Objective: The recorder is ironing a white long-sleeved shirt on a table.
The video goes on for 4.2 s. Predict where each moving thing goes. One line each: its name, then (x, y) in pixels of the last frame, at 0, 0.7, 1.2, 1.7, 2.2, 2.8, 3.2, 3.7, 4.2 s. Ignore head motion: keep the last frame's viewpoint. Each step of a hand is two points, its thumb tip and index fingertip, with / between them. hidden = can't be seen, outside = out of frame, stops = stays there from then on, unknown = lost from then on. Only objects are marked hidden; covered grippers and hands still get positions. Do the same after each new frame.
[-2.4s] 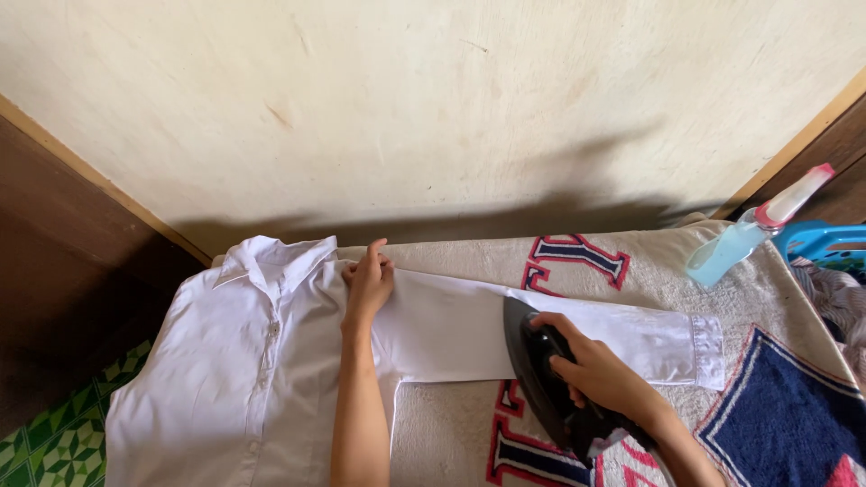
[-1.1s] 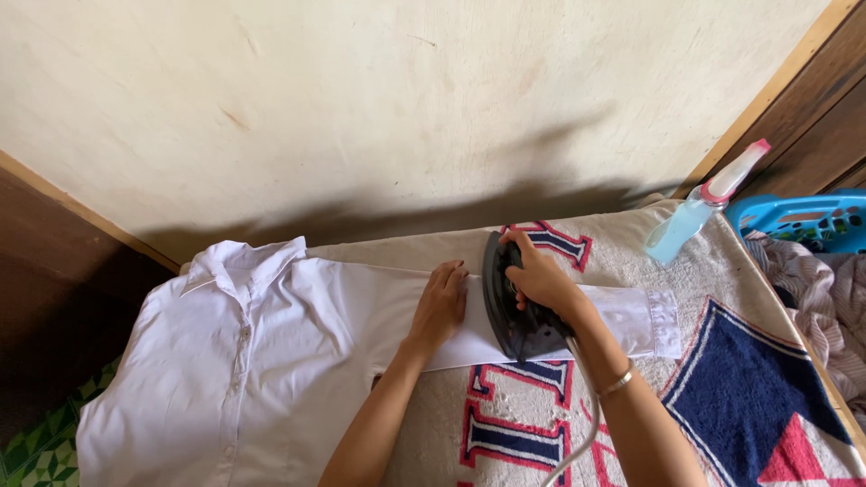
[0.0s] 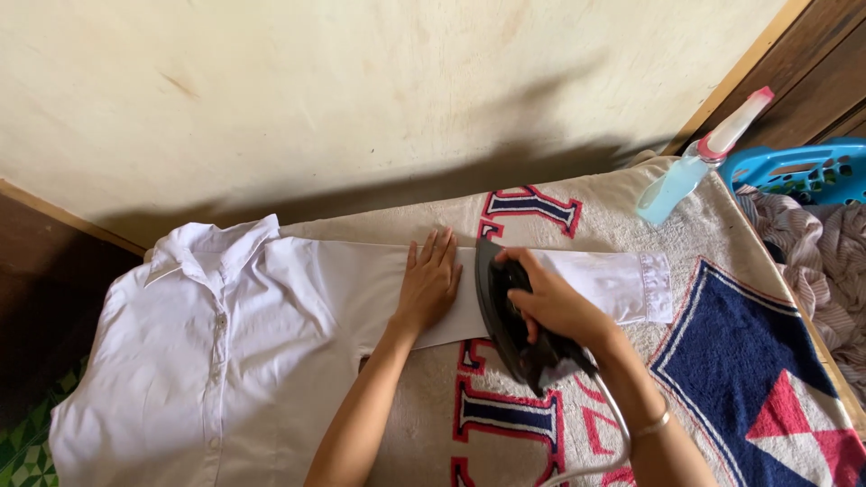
black electric clothes iron: (520, 318) (516, 295) (529, 280) (538, 273) (564, 309) (566, 317) (530, 291) (505, 313) (487, 312)
left hand: (459, 266)/(453, 236) (455, 265)/(444, 228) (462, 267)/(469, 245) (466, 272)/(471, 245) (466, 272)/(471, 244) (465, 270)/(469, 243) (422, 235)/(422, 218) (412, 231)/(421, 218) (410, 227)/(427, 227)
right hand: (511, 296)/(498, 262) (507, 264)/(499, 229) (524, 253)/(519, 219) (535, 245)/(534, 212) (561, 277)/(557, 241) (558, 291)/(543, 254) (511, 264)/(500, 235) (489, 275)/(485, 245) (519, 274)/(541, 237)

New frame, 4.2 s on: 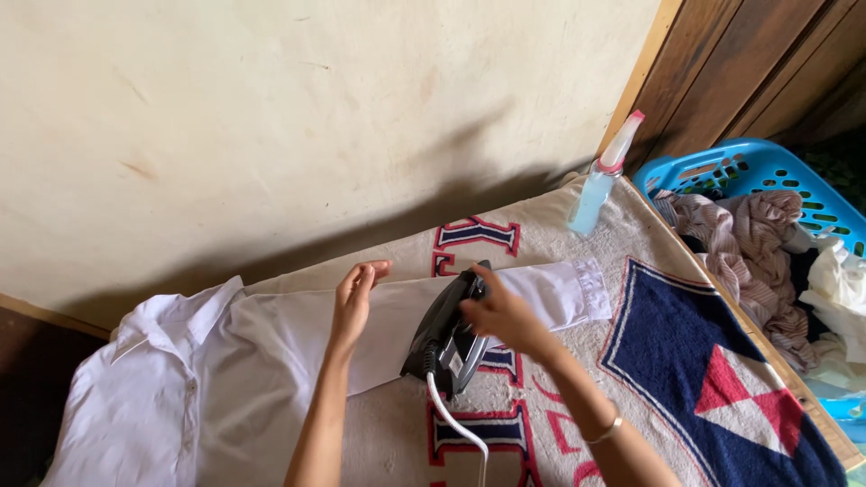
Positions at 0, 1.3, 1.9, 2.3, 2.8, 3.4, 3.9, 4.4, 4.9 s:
black electric clothes iron: (451, 334) (492, 305) (522, 290) (520, 307) (538, 311) (557, 296) (547, 301) (551, 315) (544, 306)
left hand: (370, 267)/(387, 265) (504, 291)/(488, 269) (542, 273)/(527, 248) (544, 278)/(521, 276) (554, 271)/(544, 280) (559, 264)/(557, 272) (426, 297)/(422, 279) (433, 301)/(421, 274) (432, 301)/(420, 276)
right hand: (473, 295)/(488, 260) (586, 257)/(584, 251) (608, 249)/(604, 251) (596, 261)/(595, 256) (595, 263)/(592, 256) (599, 251)/(595, 247) (545, 265)/(550, 239) (556, 277)/(562, 250) (542, 264)/(538, 246)

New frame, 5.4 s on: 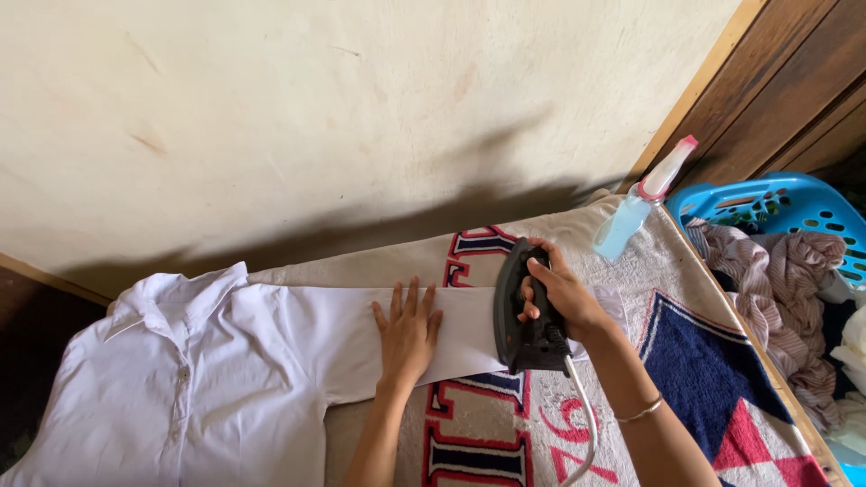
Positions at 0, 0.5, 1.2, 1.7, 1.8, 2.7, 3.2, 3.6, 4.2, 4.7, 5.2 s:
black electric clothes iron: (529, 310) (497, 332) (468, 328) (583, 353) (612, 356) (652, 342) (662, 354) (672, 360) (702, 372) (648, 346) (677, 377)
left hand: (440, 312)/(431, 286) (424, 313)/(407, 284) (397, 309)/(378, 285) (399, 308)/(380, 285) (400, 308)/(380, 285) (402, 311)/(381, 285) (403, 312)/(381, 284) (402, 312)/(381, 285) (402, 311)/(381, 285) (401, 311)/(380, 285) (368, 314)/(345, 293)
right hand: (533, 263)/(527, 248) (495, 284)/(486, 267) (453, 285)/(447, 266) (569, 308)/(562, 286) (597, 312)/(589, 290) (649, 298)/(646, 284) (651, 314)/(643, 296) (663, 319)/(658, 299) (689, 351)/(706, 344) (637, 301)/(653, 326) (664, 335)/(686, 357)

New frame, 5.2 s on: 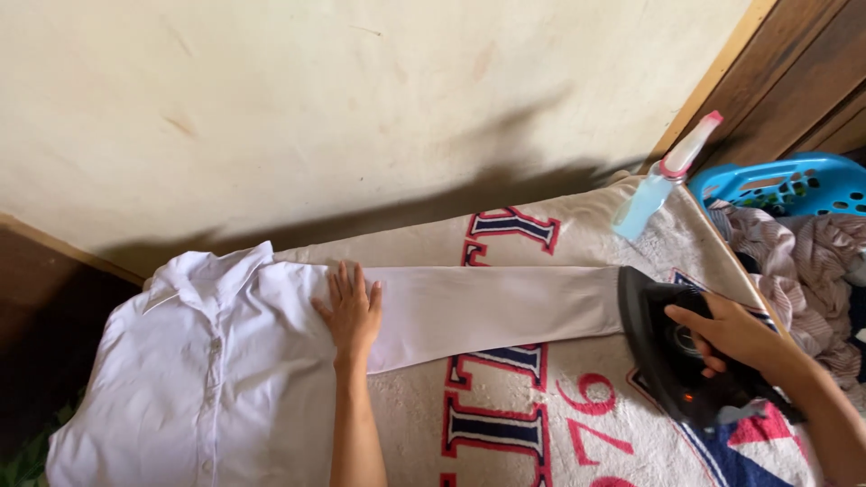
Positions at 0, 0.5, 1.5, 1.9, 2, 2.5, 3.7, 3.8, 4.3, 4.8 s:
black electric clothes iron: (679, 349) (550, 319) (444, 312) (367, 294) (351, 287) (479, 321) (335, 310) (332, 309) (420, 337) (582, 342)
left hand: (378, 286)/(357, 265) (328, 278)/(320, 256) (279, 266)/(275, 264) (281, 266)/(278, 259) (283, 267)/(276, 255) (277, 268)/(271, 256) (283, 267)/(272, 255) (282, 268)/(272, 255) stops
right hand: (668, 308)/(689, 330) (537, 308)/(555, 306) (435, 294)/(446, 290) (353, 272)/(364, 267) (339, 266)/(349, 261) (470, 303)/(480, 293) (293, 267)/(312, 295) (290, 267)/(306, 298) (386, 311)/(411, 323) (567, 301)/(577, 319)

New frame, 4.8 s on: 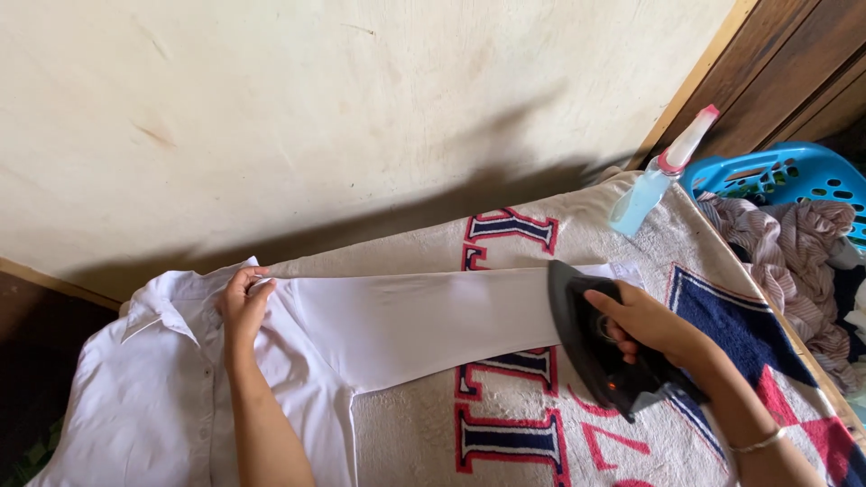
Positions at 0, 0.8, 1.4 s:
black electric clothes iron: (606, 340) (598, 337) (450, 325)
left hand: (273, 282)/(268, 274) (345, 274)/(345, 266) (310, 283)/(310, 278)
right hand: (587, 297)/(598, 315) (582, 304)/(603, 324) (419, 298)/(441, 307)

